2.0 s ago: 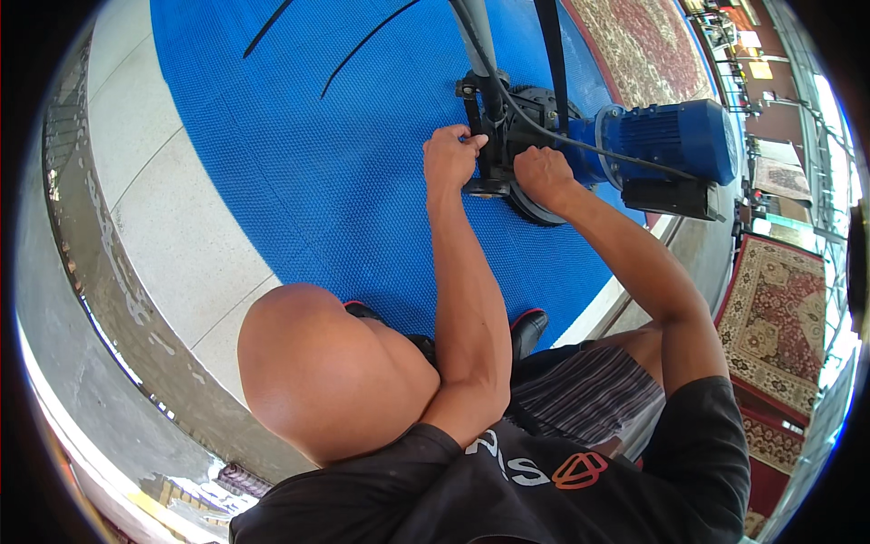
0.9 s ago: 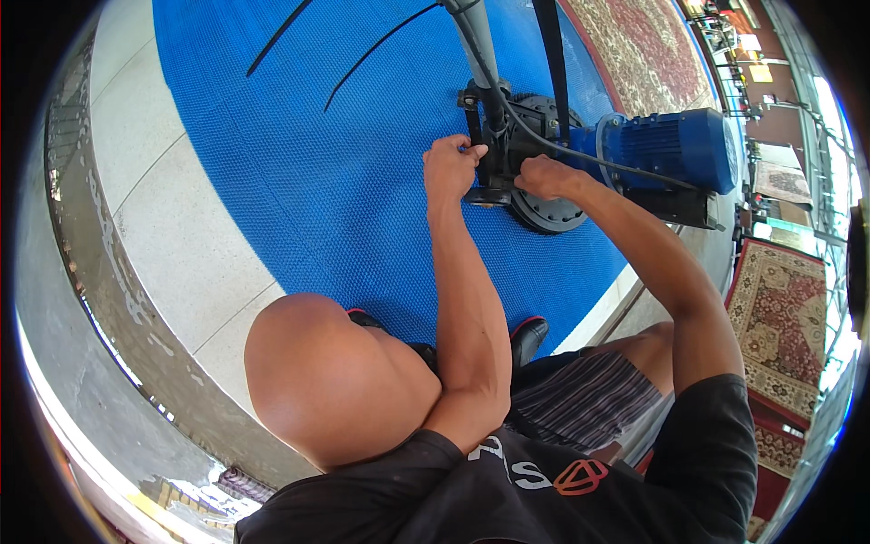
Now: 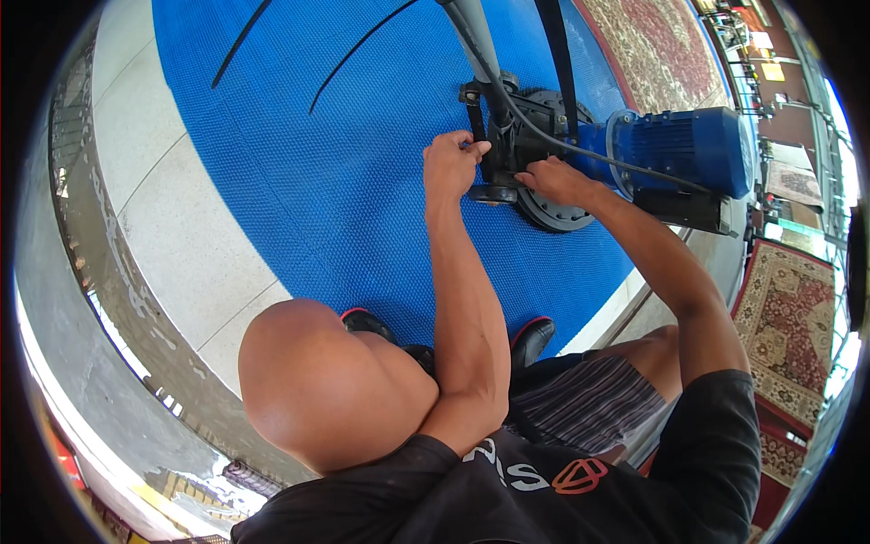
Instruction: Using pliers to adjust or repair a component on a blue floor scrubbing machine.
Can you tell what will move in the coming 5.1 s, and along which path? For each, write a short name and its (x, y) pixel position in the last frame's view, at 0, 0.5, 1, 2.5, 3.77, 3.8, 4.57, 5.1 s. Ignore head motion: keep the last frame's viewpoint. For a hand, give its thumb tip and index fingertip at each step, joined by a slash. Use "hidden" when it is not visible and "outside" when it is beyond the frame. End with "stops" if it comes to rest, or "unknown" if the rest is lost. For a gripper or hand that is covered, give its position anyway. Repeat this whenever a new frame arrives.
right hand: (519, 178)/(536, 186) (520, 181)/(539, 184) (515, 177)/(530, 176) (518, 175)/(531, 183) (520, 170)/(529, 168) (521, 169)/(528, 166) (521, 165)/(529, 167) (519, 172)/(536, 173)

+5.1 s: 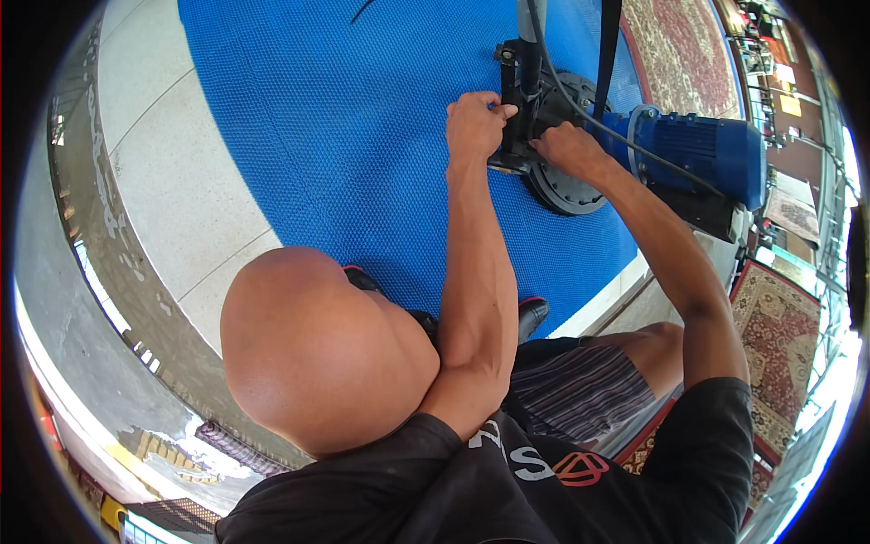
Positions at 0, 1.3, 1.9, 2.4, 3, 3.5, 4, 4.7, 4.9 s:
red-handled cutting pliers: hidden hidden (579, 193) (590, 218) (576, 227) (599, 222) (792, 145) (790, 120) (791, 129)
left hand: (508, 110)/(500, 113) (506, 110)/(497, 116) (514, 91)/(494, 101) (495, 86)/(482, 72) (493, 62)/(491, 44) (495, 63)/(490, 43) (572, 144)/(562, 146) (578, 131)/(572, 134) (571, 127)/(563, 130)
right hand: (534, 146)/(550, 151) (532, 146)/(544, 151) (578, 197)/(589, 204) (583, 227)/(591, 238) (571, 240)/(584, 244) (593, 233)/(604, 241) (791, 153)/(766, 144) (790, 110)/(777, 112) (786, 107)/(774, 114)

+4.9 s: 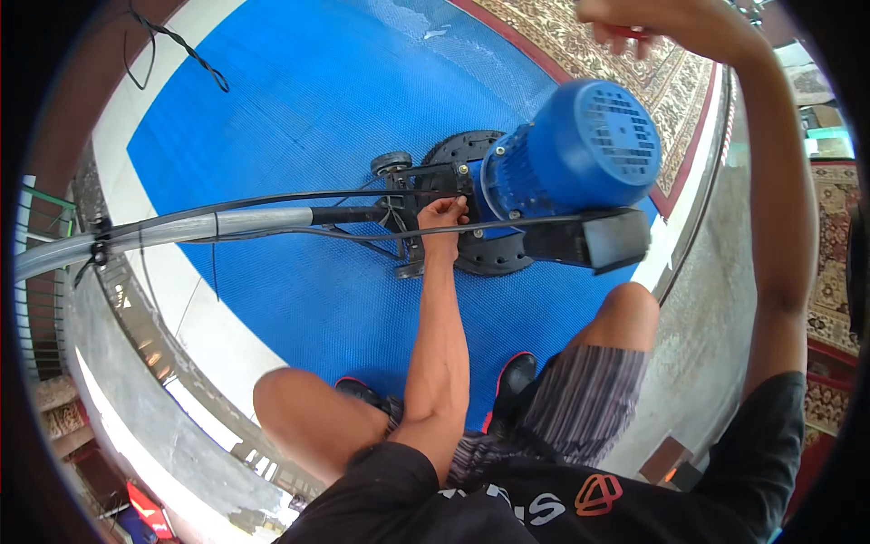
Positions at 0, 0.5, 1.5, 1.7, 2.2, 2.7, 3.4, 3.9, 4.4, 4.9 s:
red-handled cutting pliers: (625, 30) (452, 120) hidden hidden hidden hidden (439, 199) (442, 166) (427, 144) outside
left hand: (465, 195)/(463, 200) (464, 209)/(465, 213) (467, 210)/(465, 213) (465, 210)/(462, 214) (467, 207)/(462, 213) (466, 209)/(463, 213) (468, 209)/(466, 215) (468, 216)/(465, 217) (444, 232)/(442, 228) (440, 262)/(441, 261)
right hand: (579, 12)/(597, 33) (453, 132)/(476, 118) (441, 183)/(442, 184) (438, 189)/(438, 185) (437, 186)/(429, 186) (433, 191)/(424, 193) (430, 186)/(434, 194) (455, 172)/(465, 154) (438, 151)/(444, 129) (594, 5)/(595, 29)

